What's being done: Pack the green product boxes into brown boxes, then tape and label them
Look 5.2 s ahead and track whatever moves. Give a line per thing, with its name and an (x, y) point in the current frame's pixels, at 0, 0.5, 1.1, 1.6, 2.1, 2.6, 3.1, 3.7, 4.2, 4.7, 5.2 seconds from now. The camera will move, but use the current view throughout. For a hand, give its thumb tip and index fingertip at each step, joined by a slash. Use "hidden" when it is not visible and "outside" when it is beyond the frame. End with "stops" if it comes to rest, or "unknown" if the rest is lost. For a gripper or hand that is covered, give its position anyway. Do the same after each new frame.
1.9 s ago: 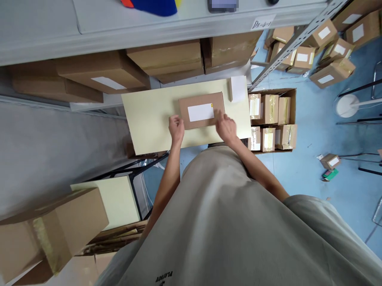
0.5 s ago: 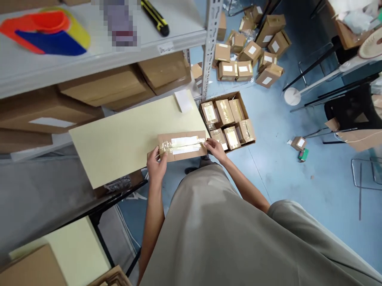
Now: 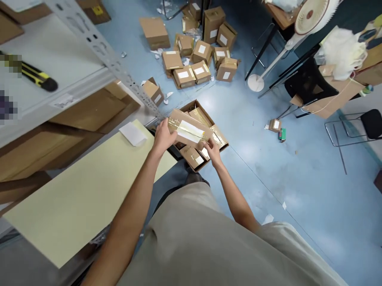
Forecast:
sealed brown box with white labels: (190, 130) (196, 114) (213, 107) stops
green product box with pink picture: hidden hidden hidden hidden (220, 241) (220, 241) (220, 241) (220, 241) (220, 237) (212, 276) outside
left hand: (175, 132)/(170, 118) (187, 113)/(187, 107) (141, 185)/(146, 181) outside outside outside outside (228, 248)/(227, 247) (223, 238)/(224, 240) (219, 278)/(218, 274) outside
right hand: (202, 141)/(203, 136) (206, 126)/(205, 127) (164, 157)/(169, 157) outside/(42, 282) outside outside outside (217, 254)/(217, 251) unknown

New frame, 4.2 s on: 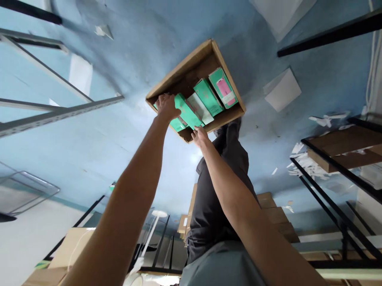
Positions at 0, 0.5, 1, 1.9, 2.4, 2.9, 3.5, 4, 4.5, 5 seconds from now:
green product box with pink picture: (187, 112) (227, 168) outside outside outside outside outside outside outside outside
left hand: (181, 111)/(177, 96) (209, 168)/(208, 162) outside/(378, 285) outside outside outside outside outside outside outside

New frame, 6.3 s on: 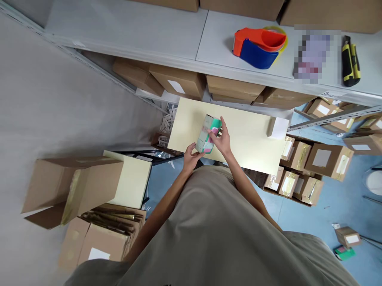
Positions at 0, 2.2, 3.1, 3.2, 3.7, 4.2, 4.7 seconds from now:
green product box with pink picture: (208, 134) (178, 120) (182, 116) stops
folding brown carton with grey tape strip: (93, 248) (93, 248) (93, 248) (93, 248) (93, 248) (95, 256) (36, 239)

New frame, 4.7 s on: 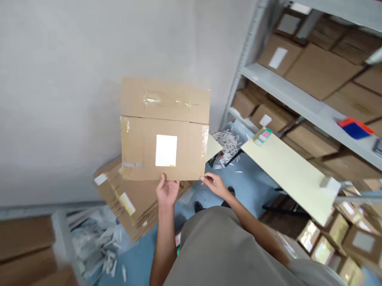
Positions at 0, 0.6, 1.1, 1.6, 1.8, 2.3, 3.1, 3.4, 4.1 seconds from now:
folding brown carton with grey tape strip: (165, 131) (274, 147) (304, 159) (299, 158) (309, 154) (314, 153) (321, 151) (318, 152) (311, 153)
left hand: (164, 172)/(166, 168) (260, 146)/(259, 143) (282, 143)/(284, 140) (286, 141)/(285, 142) (290, 139)/(287, 139) (305, 146)/(295, 138) (304, 150)/(299, 144) (304, 150)/(297, 149) (294, 143)/(287, 143)
right hand: (202, 177)/(204, 180) (317, 171)/(318, 170) (331, 180)/(328, 179) unknown

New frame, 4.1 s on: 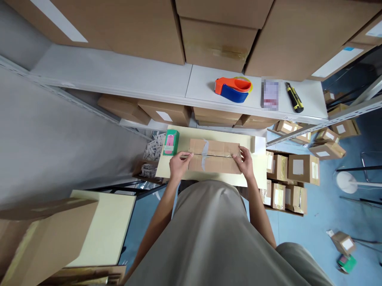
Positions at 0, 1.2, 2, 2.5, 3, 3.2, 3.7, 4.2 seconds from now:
orange and blue tape dispenser: (233, 89) (233, 89) (223, 129) (209, 162) (207, 169) (209, 169) (218, 154) (215, 153)
left hand: (192, 154)/(188, 156) (177, 143)/(181, 136) (210, 155)/(206, 148) (199, 168)/(196, 160) (197, 158)/(196, 159) (197, 157)/(196, 161) (180, 147)/(181, 150) (186, 148)/(188, 153)
right hand: (233, 154)/(236, 149) (243, 141)/(242, 136) (215, 141)/(217, 135) (206, 173)/(206, 165) (208, 182)/(216, 176) (210, 177)/(220, 175) (215, 158)/(226, 161) (209, 156)/(221, 160)

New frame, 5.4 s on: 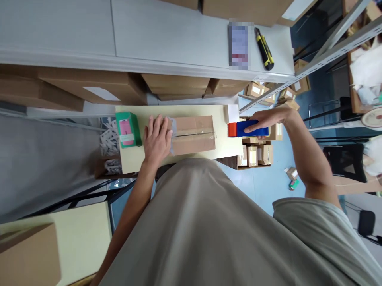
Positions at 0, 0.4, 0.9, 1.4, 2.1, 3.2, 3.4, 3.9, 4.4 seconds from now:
folding brown carton with grey tape strip: (188, 135) (191, 136) (188, 139) (188, 139) (188, 139) (186, 137) (189, 128) (186, 135) (180, 130)
orange and blue tape dispenser: (247, 129) (232, 135) (224, 110) (181, 26) (178, 38) (187, 40) stops
left hand: (174, 131)/(172, 120) (177, 132)/(172, 121) (192, 127)/(183, 102) (200, 77)/(191, 28) (202, 84)/(188, 43) (166, 138)/(162, 138) (165, 144)/(162, 142) (162, 151)/(162, 144) unknown
right hand: (242, 135)/(254, 134) (221, 144)/(232, 140) (223, 114)/(231, 115) (185, 45)/(188, 41) (188, 47)/(184, 36) (204, 134)/(211, 127) (213, 137)/(215, 126) (212, 141)/(209, 143) (214, 128)/(208, 128)

